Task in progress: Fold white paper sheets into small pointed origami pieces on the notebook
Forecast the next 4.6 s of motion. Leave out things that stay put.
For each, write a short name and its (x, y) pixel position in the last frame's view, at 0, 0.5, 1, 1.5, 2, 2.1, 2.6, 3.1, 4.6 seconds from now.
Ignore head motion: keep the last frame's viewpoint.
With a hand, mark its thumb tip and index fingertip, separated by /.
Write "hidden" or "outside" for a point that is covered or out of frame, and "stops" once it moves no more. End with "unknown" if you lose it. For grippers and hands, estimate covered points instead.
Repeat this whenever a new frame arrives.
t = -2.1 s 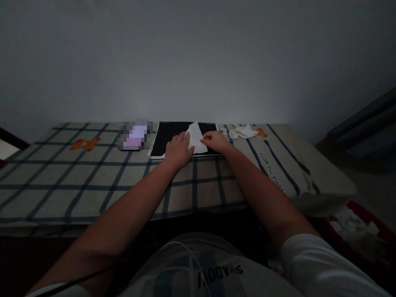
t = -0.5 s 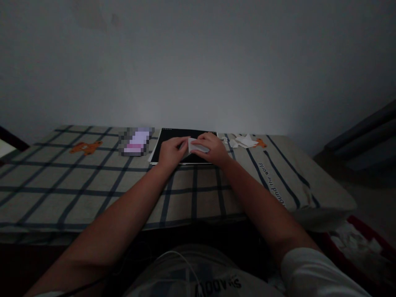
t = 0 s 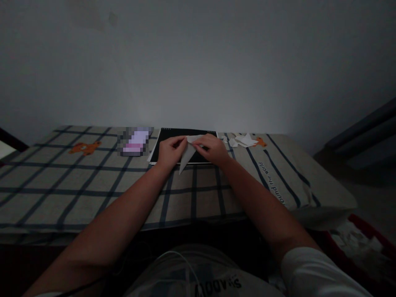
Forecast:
left hand: (187, 140)/(188, 138) (187, 140)/(189, 140) (189, 141)/(191, 141) (190, 144)/(193, 144) (190, 144)/(192, 144) stops
right hand: (194, 146)/(191, 147) (194, 146)/(191, 147) (196, 143)/(193, 146) (198, 137)/(197, 141) (198, 137)/(198, 143) (199, 137)/(198, 142) (198, 140)/(196, 142) (198, 138)/(199, 143) (198, 139)/(200, 145)

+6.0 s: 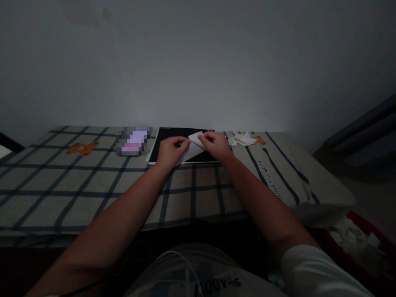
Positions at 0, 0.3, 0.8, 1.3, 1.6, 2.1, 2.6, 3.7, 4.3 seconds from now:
left hand: (189, 142)/(189, 141) (189, 142)/(189, 142) (187, 139)/(185, 138) (188, 143)/(188, 144) (190, 143)/(188, 146) (190, 144)/(190, 147) (187, 141)/(187, 144) (192, 157)/(195, 149) (194, 155)/(196, 149)
right hand: (198, 136)/(200, 143) (199, 135)/(201, 142) (197, 140)/(200, 144) (195, 142)/(197, 145) (196, 141)/(197, 145) (198, 140)/(200, 144) (197, 140)/(199, 142) (207, 144)/(201, 143) (207, 146)/(202, 143)

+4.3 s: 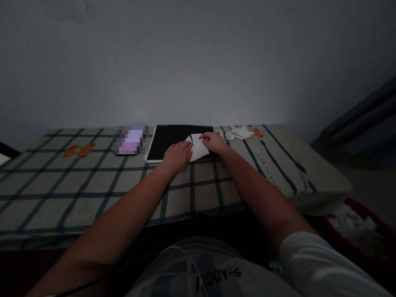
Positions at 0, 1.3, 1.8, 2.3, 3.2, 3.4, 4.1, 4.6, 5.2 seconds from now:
white pointed folded paper sheet: (196, 148) (191, 145) (190, 145) (190, 143) (196, 148) (196, 150) (195, 149) (192, 147) (187, 146)
right hand: (205, 141)/(199, 139) (197, 147)/(199, 151) (198, 147)/(203, 149) (200, 145)/(199, 146) (200, 140)/(201, 144) (202, 142)/(205, 147) (204, 143)/(206, 147) (200, 141)/(202, 145) (202, 145)/(202, 147)

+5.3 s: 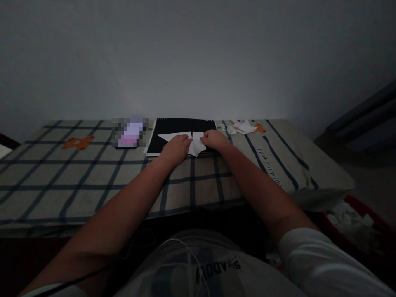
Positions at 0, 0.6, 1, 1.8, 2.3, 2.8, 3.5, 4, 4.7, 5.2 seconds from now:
white pointed folded paper sheet: (187, 140) (185, 139) (175, 136) (182, 145) stops
white rectangular paper strip: hidden hidden (199, 143) (201, 130) (194, 134) (191, 133) (183, 127) (192, 129) (192, 131) (191, 132)
left hand: (190, 146)/(192, 141) (190, 146)/(192, 141) (191, 145)/(191, 140) (188, 138)/(189, 137) (186, 133)/(186, 134) (184, 133)/(183, 133) (180, 131)/(178, 129) (188, 132)/(188, 133) (189, 137)/(190, 136) (190, 136)/(189, 138)
right hand: (203, 139)/(203, 142) (200, 137)/(205, 143) (204, 140)/(207, 144) (203, 129)/(203, 132) (197, 132)/(197, 133) (195, 135)/(196, 134) (194, 140)/(193, 137) (195, 130)/(199, 133) stops

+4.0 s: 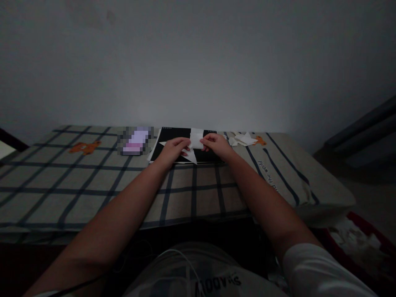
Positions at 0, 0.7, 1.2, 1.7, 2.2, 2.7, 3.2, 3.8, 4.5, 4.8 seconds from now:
white rectangular paper strip: (196, 139) (195, 141) (195, 142) (194, 145) (194, 146) (198, 150) (193, 149) (192, 143) (192, 141) (193, 140)
left hand: (192, 142)/(192, 142) (193, 147)/(193, 145) (193, 146)/(193, 147) (191, 144)/(190, 144) (191, 144)/(189, 145) (191, 148)/(189, 149) (190, 145)/(189, 146) (186, 139)/(185, 139) stops
right hand: (199, 140)/(202, 143) (198, 140)/(201, 141) (199, 138)/(201, 143) (198, 141)/(201, 147) (198, 142)/(200, 147) (199, 143)/(199, 145) (197, 148)/(198, 150) (197, 145)/(200, 147) stops

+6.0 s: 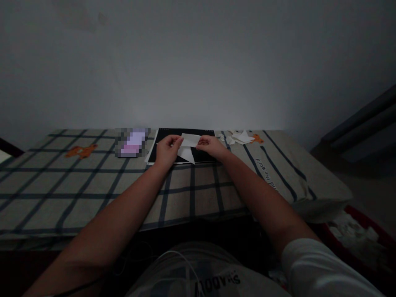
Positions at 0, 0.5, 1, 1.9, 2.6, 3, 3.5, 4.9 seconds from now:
left hand: (182, 139)/(182, 140) (182, 140)/(181, 141) (185, 141)/(184, 141) (192, 147)/(187, 143) (192, 146)/(189, 146) (190, 145)/(187, 146) (188, 142)/(188, 144) (191, 147)/(189, 149)

